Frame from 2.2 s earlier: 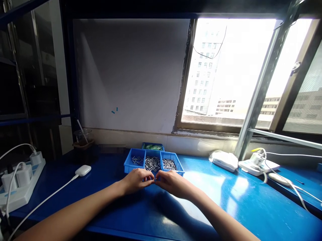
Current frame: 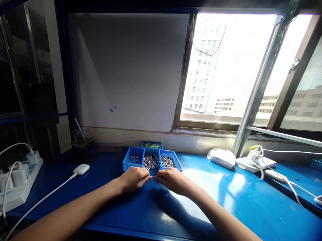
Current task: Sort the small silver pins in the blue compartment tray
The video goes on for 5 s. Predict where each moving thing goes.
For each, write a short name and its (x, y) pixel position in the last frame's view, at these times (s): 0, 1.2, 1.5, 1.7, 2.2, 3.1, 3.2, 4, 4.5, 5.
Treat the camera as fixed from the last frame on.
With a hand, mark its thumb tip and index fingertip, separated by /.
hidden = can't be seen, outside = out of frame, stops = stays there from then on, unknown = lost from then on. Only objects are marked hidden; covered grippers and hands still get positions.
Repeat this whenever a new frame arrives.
small silver pin: (153, 177) (154, 178) (153, 175) (154, 176) (155, 174) (153, 178) (154, 179) (155, 179) (149, 189) (152, 181)
left hand: (150, 178)/(146, 180) (152, 177)/(151, 178) (149, 175)/(149, 177) (148, 177)/(148, 180) (151, 174)/(152, 174) (151, 175)/(150, 177) (153, 178)/(152, 179) (150, 183)/(148, 187) (145, 198)/(141, 199) (149, 184)/(148, 188)
right hand: (157, 178)/(158, 183) (156, 178)/(157, 184) (156, 173)/(158, 179) (157, 176)/(158, 181) (157, 177)/(160, 186) (155, 182)/(159, 189) (154, 183)/(157, 190) (158, 179)/(155, 181) (155, 185)/(155, 190) (156, 181)/(158, 187)

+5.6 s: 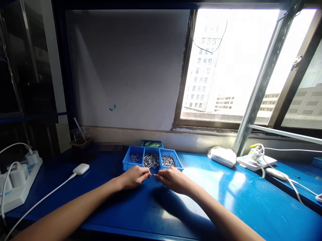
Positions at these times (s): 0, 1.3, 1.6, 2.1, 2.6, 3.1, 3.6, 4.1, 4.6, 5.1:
left hand: (151, 176)/(148, 183) (149, 177)/(147, 181) (149, 177)/(147, 179) (149, 180)/(148, 169) (148, 179)/(143, 180) (147, 179)/(143, 180) (147, 181)/(144, 182) (143, 181)/(142, 179) (146, 175)/(146, 175) (142, 169)/(143, 165)
right hand: (157, 177)/(162, 185) (158, 173)/(158, 179) (158, 183)/(155, 183) (161, 170)/(157, 158) unknown

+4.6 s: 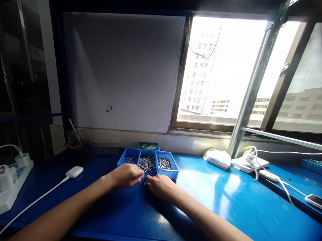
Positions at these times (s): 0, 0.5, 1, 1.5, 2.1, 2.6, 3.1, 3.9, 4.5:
left hand: (142, 175)/(142, 176) (138, 169)/(139, 165) (139, 169)/(136, 168) (146, 183)/(146, 181) (144, 179)/(143, 181) (148, 181)/(149, 181) (148, 182)/(148, 184) (145, 183)/(140, 186) (148, 184)/(150, 183)
right hand: (149, 182)/(147, 181) (155, 173)/(154, 178) (159, 173)/(156, 176) (151, 178)/(150, 182) (154, 178)/(153, 184) (150, 183)/(151, 188) (151, 182)/(149, 184) (153, 177)/(154, 183) (150, 183)/(153, 191)

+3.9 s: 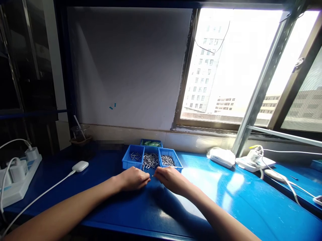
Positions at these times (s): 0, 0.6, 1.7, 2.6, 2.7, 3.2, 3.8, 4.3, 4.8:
left hand: (148, 180)/(143, 183) (151, 180)/(153, 180) (149, 176)/(147, 178) (150, 181)/(145, 183) (150, 181)/(145, 183) (150, 180)/(147, 181) (148, 184)/(151, 182) (150, 179)/(149, 180) (150, 180)/(145, 182)
right hand: (156, 174)/(157, 180) (153, 180)/(156, 188) (157, 177)/(157, 182) (155, 178)/(158, 183) (156, 178)/(158, 184) (156, 180)/(157, 185) (155, 182)/(154, 184) (154, 179)/(156, 182) (155, 178)/(156, 183)

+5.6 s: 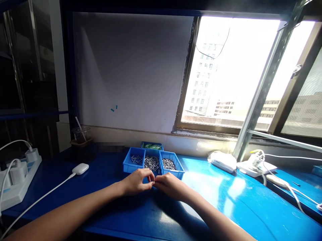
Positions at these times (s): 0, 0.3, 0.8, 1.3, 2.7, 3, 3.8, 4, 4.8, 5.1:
left hand: (152, 183)/(153, 183) (151, 182)/(150, 183) (148, 182)/(149, 182) (147, 183)/(148, 184) (150, 182)/(148, 184) (149, 179)/(145, 182) (151, 183)/(153, 181) (151, 183)/(153, 182) (149, 183)/(149, 184) (150, 183)/(149, 185)
right hand: (153, 183)/(156, 190) (154, 183)/(155, 185) (155, 180)/(157, 187) (154, 182)/(156, 189) (156, 180)/(156, 183) (156, 181)/(158, 185) (157, 179)/(156, 183) (156, 181)/(155, 186) stops

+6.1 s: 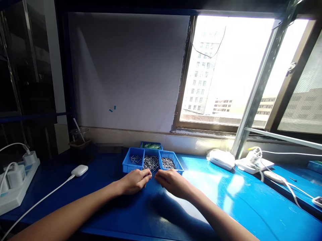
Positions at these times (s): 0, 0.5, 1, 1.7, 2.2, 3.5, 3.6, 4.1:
right hand: (157, 177)/(157, 184) (156, 180)/(157, 186) (157, 179)/(157, 186) (157, 179)/(157, 185) (154, 184)/(152, 182) (158, 181)/(157, 183) (157, 183)/(157, 186) (157, 175)/(157, 181)

